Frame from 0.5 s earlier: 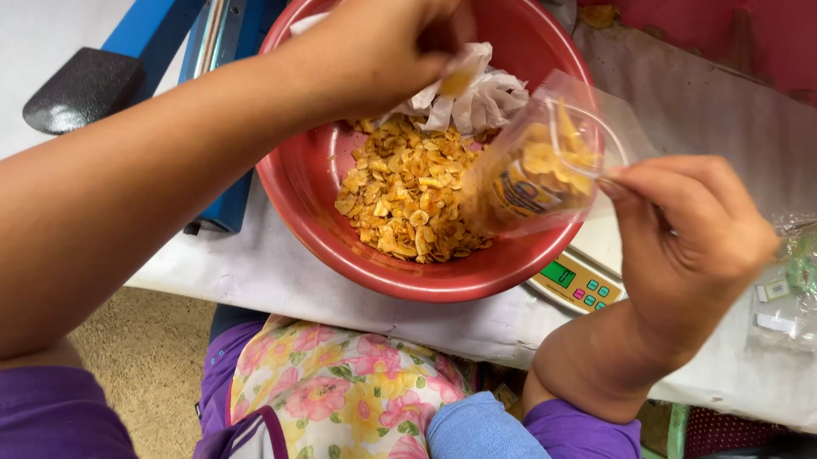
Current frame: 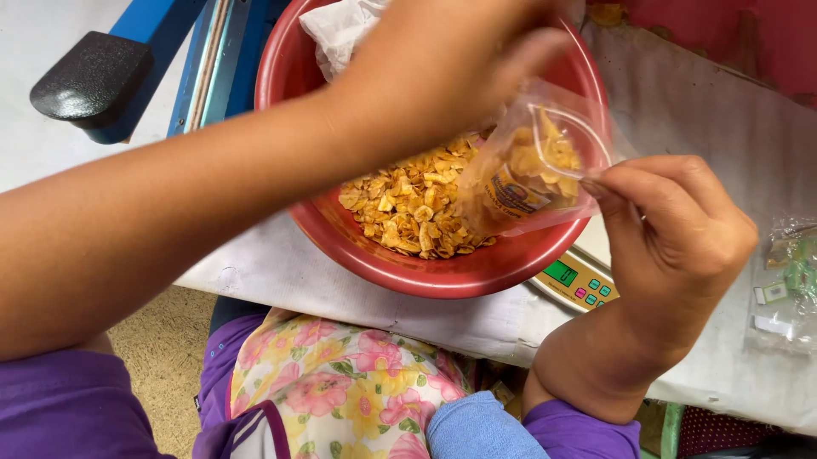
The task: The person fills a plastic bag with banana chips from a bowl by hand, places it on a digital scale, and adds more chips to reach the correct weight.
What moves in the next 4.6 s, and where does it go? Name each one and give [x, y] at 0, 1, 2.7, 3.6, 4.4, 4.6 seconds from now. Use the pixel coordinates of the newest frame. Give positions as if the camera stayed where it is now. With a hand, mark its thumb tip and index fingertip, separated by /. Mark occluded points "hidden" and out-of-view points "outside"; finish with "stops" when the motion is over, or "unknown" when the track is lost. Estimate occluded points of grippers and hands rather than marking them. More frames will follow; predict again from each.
clear plastic bag of banana chips: [530, 172] [524, 184] [699, 211] [524, 144] [735, 176] [699, 181]
pinch of banana chips: [495, 89] [587, 114] hidden hidden hidden hidden
left hand: [551, 56]/[543, 33] [585, 134]/[603, 75] [423, 177]/[434, 183] unknown
right hand: [594, 181]/[604, 173] [573, 180]/[587, 173] [811, 249]/[803, 234] [578, 132]/[576, 133] outside [793, 218]/[795, 211]

